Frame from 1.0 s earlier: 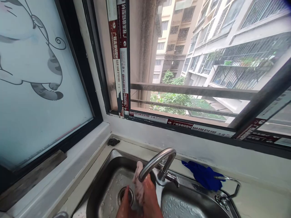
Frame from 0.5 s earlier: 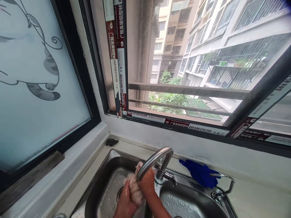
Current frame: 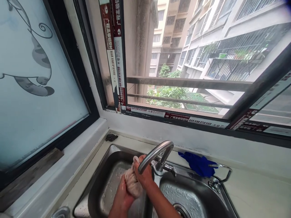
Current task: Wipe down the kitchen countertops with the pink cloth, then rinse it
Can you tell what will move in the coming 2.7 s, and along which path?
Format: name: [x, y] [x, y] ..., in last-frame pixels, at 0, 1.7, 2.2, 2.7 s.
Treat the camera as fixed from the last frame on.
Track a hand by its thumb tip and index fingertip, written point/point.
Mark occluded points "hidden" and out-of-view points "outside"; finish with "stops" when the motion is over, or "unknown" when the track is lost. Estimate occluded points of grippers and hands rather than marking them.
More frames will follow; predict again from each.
pink cloth: [133, 181] [134, 185] [132, 181] [133, 170]
right hand: [137, 159]/[137, 162] [131, 166]/[131, 169] [130, 171]/[128, 168] [133, 172]/[132, 169]

